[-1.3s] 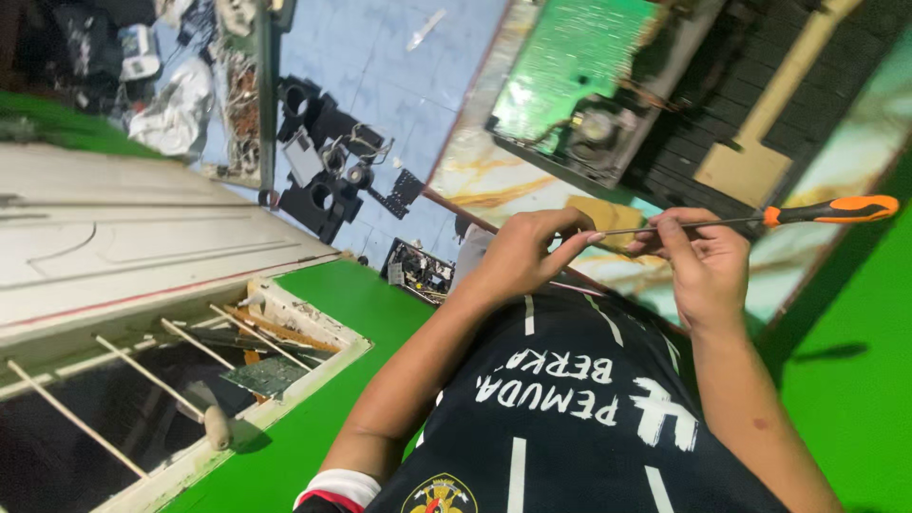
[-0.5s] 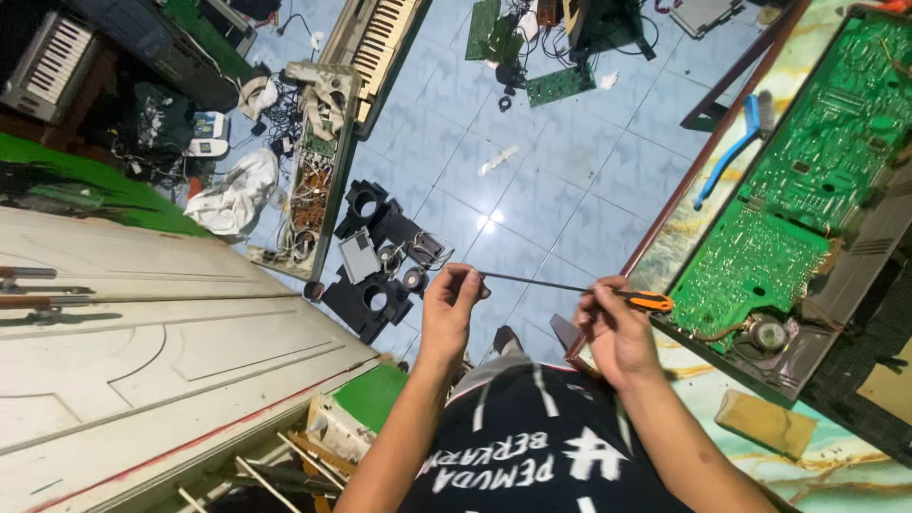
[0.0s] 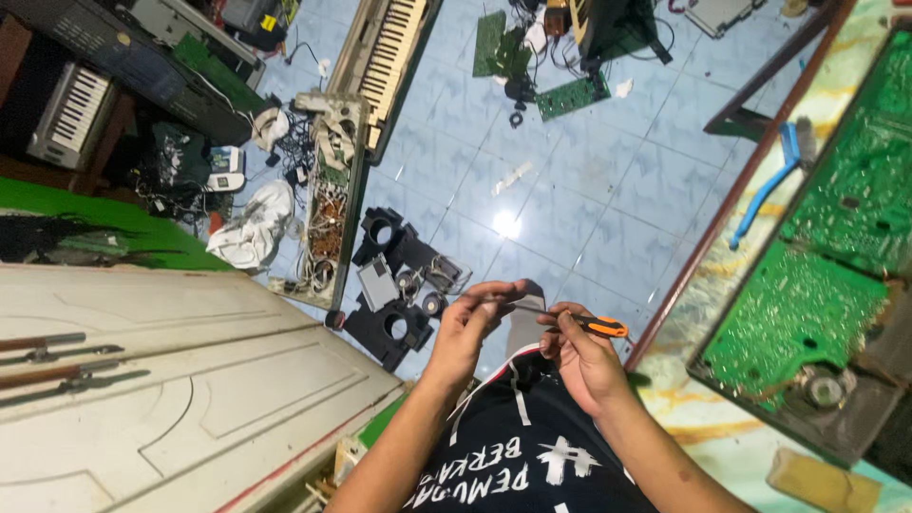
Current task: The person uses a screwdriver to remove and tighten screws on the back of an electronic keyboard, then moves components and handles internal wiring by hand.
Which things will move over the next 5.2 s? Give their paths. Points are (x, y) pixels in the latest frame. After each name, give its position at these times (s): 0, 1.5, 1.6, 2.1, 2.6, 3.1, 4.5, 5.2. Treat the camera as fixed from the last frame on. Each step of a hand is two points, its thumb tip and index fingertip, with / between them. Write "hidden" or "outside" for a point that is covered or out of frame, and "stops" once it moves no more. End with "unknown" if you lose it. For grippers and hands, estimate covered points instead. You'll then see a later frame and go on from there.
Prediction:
orange and black screwdriver: (564, 319) outside outside outside outside outside outside outside
left hand: (491, 302)/(507, 286) outside outside outside outside outside outside outside
right hand: (566, 318)/(554, 311) outside outside outside outside outside outside outside

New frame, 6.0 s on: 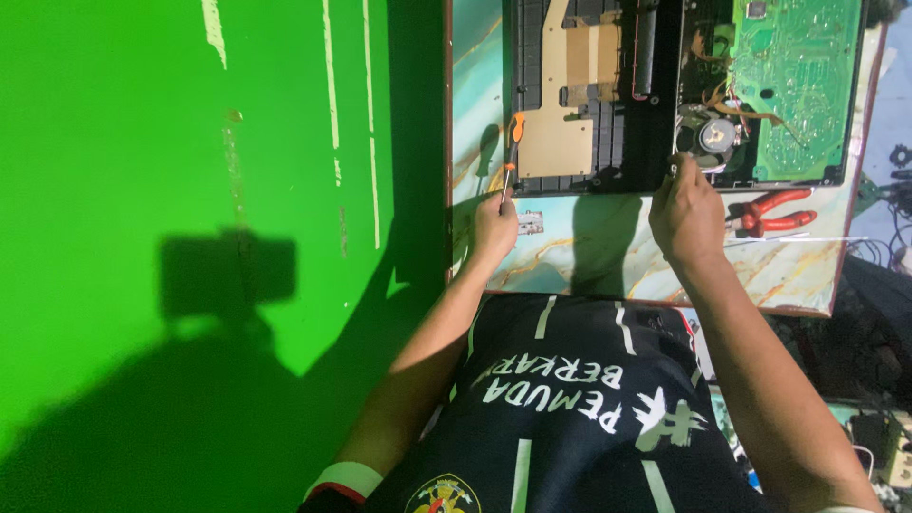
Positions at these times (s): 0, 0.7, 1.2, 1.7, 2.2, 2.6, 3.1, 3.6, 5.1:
orange and black screwdriver: (510, 162) (514, 159) (517, 155) (503, 150) (671, 261) (719, 223) (678, 206) (675, 192) (612, 166)
left hand: (509, 198)/(511, 192) (517, 192)/(514, 185) (520, 190)/(518, 196) (503, 184)/(510, 187) (613, 253)/(641, 235) (561, 187)/(562, 173) (569, 180)/(575, 161) (566, 177)/(575, 157) (607, 184)/(626, 152)
right hand: (668, 179)/(674, 157) (642, 194)/(647, 176) (643, 187)/(648, 175) (639, 196)/(656, 169) (592, 250)/(583, 230) (608, 193)/(611, 185) (603, 179)/(606, 175) (599, 177)/(604, 173) (643, 181)/(640, 140)

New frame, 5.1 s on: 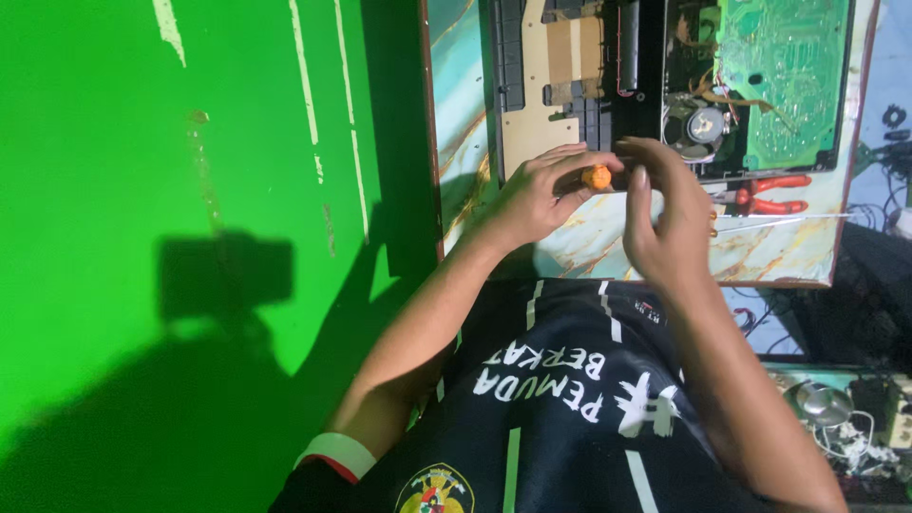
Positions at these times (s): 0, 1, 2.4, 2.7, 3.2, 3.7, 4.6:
orange and black screwdriver: (597, 177) (599, 180) (602, 193) (609, 191) (614, 205) (587, 210) (619, 184)
left hand: (594, 195)/(610, 163) (591, 193)/(593, 179) (602, 203)/(608, 186) (595, 197)/(606, 174) (599, 212)/(606, 207) (594, 214)/(600, 195) (610, 200)/(612, 171)
right hand: (629, 193)/(623, 152) (598, 196)/(585, 147) (600, 211)/(602, 184) (592, 205)/(613, 173) (596, 216)/(619, 192) (603, 243)/(598, 200) (625, 211)/(630, 174)

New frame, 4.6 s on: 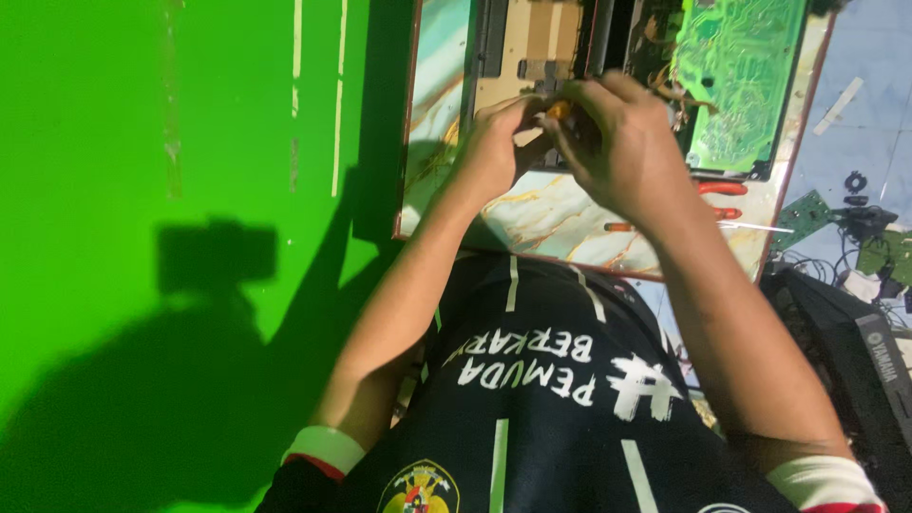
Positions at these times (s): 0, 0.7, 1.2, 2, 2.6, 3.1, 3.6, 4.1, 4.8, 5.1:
orange and black screwdriver: (557, 111) (540, 106) (543, 78) (583, 108) (603, 120) (628, 117) (623, 140) (632, 161) (631, 178) (623, 171)
left hand: (552, 135)/(557, 106) (542, 138)/(553, 105) (546, 122)/(545, 103) (504, 112)/(506, 77) (498, 155)/(512, 147) (489, 147)/(490, 140) (513, 181)/(519, 172) (524, 178)/(531, 156) (548, 167)/(553, 158) (535, 181)/(532, 175)
right hand: (552, 129)/(562, 89) (533, 131)/(526, 75) (545, 112)/(522, 44) (545, 126)/(545, 128) (536, 135)/(534, 137) (566, 134)/(567, 140) (576, 171)/(585, 179) (587, 168)/(590, 169) (584, 183)/(587, 179) (581, 187)/(583, 179)

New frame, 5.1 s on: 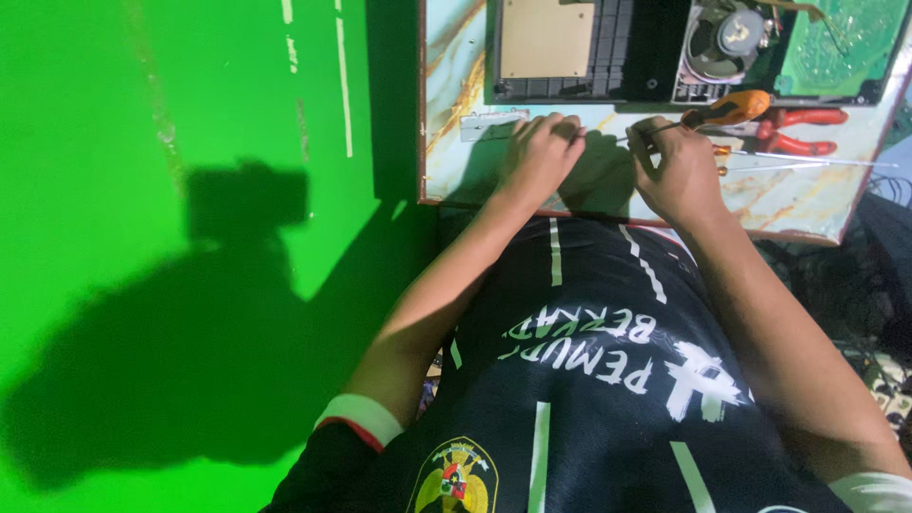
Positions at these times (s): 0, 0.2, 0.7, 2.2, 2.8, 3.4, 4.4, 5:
orange and black screwdriver: (690, 120) (661, 106) (626, 85) (590, 74) (582, 81) (587, 69) hidden (509, 49)
left hand: (578, 138)/(574, 130) (509, 118)/(505, 104) (464, 45)/(459, 40) (506, 85)/(506, 55) (504, 87)/(511, 66) (513, 72)/(513, 60) (521, 68)/(546, 9) (511, 71)/(522, 16)
right hand: (636, 143)/(638, 134) (614, 140)/(620, 135) (563, 124)/(569, 118) (534, 75)/(532, 65) (530, 77)/(527, 71) (532, 71)/(531, 67) (512, 78)/(505, 52) (535, 58)/outside

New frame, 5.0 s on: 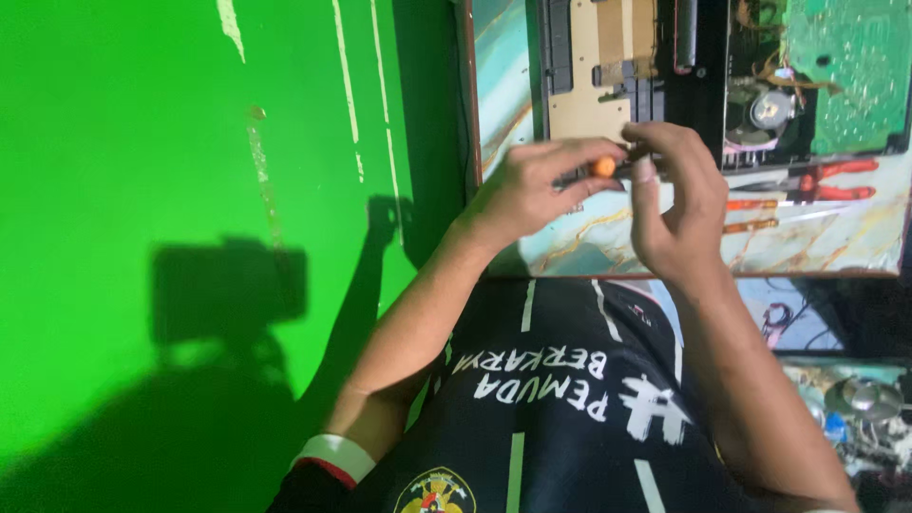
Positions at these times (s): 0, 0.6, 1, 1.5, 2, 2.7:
orange and black screwdriver: (603, 167) (600, 152) (592, 150) (580, 158) (586, 153) (575, 170)
left hand: (604, 182)/(616, 143) (597, 166)/(591, 119) (553, 167)/(588, 132) (575, 173)/(591, 149) (579, 167)/(593, 133) (582, 174)/(589, 141)
right hand: (631, 173)/(627, 128) (605, 161)/(593, 124) (598, 175)/(570, 119) (576, 180)/(577, 153) (567, 165)/(580, 143) (564, 189)/(567, 145)

